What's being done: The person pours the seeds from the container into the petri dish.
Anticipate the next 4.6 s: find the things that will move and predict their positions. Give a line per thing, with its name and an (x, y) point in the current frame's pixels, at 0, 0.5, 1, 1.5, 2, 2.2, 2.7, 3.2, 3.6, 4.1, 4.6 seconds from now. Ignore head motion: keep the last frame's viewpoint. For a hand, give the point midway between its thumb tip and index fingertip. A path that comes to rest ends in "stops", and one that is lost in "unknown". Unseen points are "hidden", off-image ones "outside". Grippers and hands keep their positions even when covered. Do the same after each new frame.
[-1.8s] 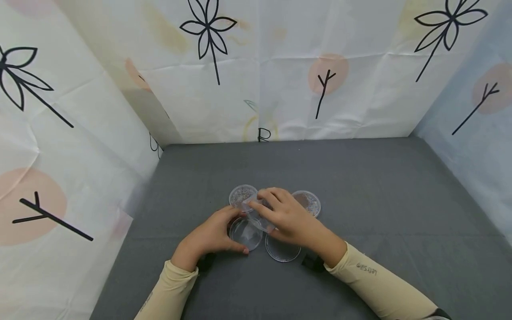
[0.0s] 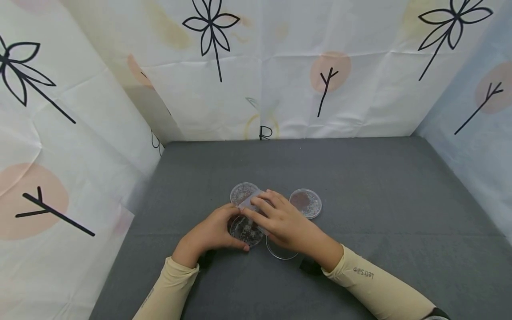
clear square plastic seed container: (256, 211) (256, 210) (256, 210) (258, 210) (268, 197) (285, 176) (318, 161) (316, 168) stops
right hand: (252, 222) (252, 221) (253, 220) (254, 218) (268, 198) (286, 177) (320, 159) (321, 165) (318, 164) (284, 207) (288, 238)

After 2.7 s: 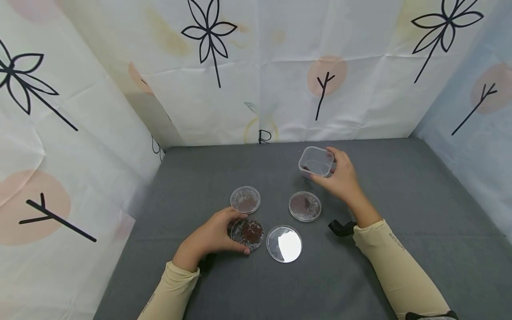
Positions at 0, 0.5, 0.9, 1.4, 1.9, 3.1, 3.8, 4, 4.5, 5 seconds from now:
clear petri dish lid: (284, 244) (284, 244) (284, 244) (284, 244) (284, 244) (282, 242) (278, 231) (277, 226) (279, 221) (278, 219)
right hand: (319, 162) (320, 167) (316, 166) (283, 210) (288, 240) (287, 241) (277, 231) (278, 227) (275, 223) (272, 222)

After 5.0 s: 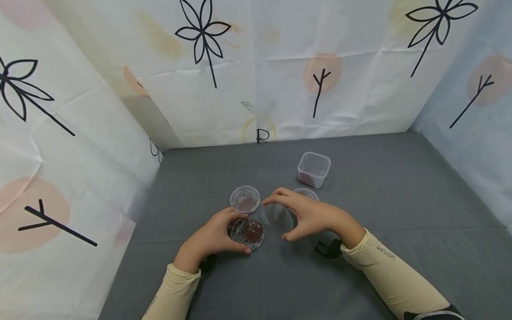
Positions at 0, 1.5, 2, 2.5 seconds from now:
clear petri dish lid: (278, 218) (248, 231) stops
right hand: (271, 221) (250, 242) (248, 244) (266, 228)

